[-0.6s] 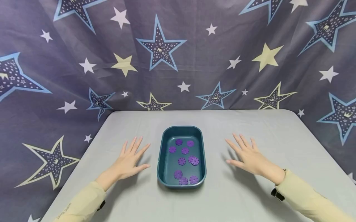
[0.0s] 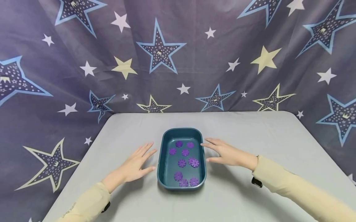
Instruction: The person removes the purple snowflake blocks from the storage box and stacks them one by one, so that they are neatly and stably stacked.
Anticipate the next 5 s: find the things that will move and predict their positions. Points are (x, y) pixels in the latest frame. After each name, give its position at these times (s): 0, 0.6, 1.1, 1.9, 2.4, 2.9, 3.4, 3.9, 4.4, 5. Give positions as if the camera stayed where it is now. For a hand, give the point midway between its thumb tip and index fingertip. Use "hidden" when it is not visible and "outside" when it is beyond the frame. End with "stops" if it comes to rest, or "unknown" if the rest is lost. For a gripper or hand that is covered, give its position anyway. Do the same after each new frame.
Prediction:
purple snowflake block: (195, 163) (195, 163) (195, 163) (194, 163) (194, 163) (192, 164) (191, 157) (200, 149) (212, 147) (219, 151)
right hand: (200, 151) (189, 155) (189, 160) (190, 165) (190, 164) (186, 162) (186, 152) (196, 144) (209, 143) (217, 148)

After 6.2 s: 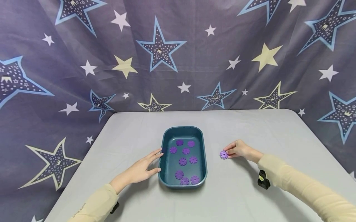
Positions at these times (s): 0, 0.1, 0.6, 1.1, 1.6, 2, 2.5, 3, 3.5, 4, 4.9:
right hand: (221, 152) (221, 152) (222, 152) (220, 149) (212, 144) (203, 142) (192, 148) (189, 156) (190, 166) (189, 174) (190, 178)

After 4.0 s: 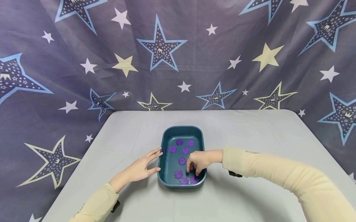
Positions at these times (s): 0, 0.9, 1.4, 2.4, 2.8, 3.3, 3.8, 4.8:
purple snowflake block: (194, 180) (194, 180) (193, 180) (190, 180) (190, 180) (191, 179) (191, 172) (197, 159)
right hand: (189, 173) (190, 177) (193, 179) (188, 179) (187, 177) (186, 175) (186, 167) (191, 155)

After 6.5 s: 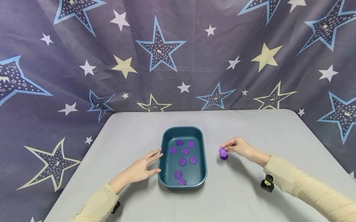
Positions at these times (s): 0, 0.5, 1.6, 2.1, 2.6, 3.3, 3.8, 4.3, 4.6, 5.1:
right hand: (220, 147) (222, 150) (221, 151) (221, 151) (220, 151) (219, 149) (209, 144) (196, 148) (191, 151) (187, 157)

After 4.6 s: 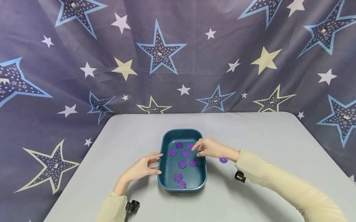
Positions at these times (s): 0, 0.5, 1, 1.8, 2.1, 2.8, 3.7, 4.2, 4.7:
purple snowflake block: (192, 163) (192, 163) (192, 163) (192, 163) (192, 162) (192, 162) (191, 161) (190, 155) (194, 153)
right hand: (191, 153) (187, 160) (186, 164) (188, 164) (188, 164) (188, 165) (185, 159) (184, 151) (189, 148)

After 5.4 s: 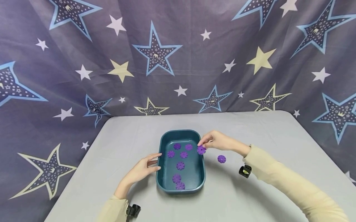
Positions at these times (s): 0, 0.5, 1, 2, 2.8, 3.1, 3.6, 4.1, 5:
purple snowflake block: (201, 150) (212, 152) (218, 153) (223, 157) stops
right hand: (197, 146) (208, 148) (215, 149) (220, 152) (219, 154) (218, 155) (219, 154) (218, 149) (204, 142)

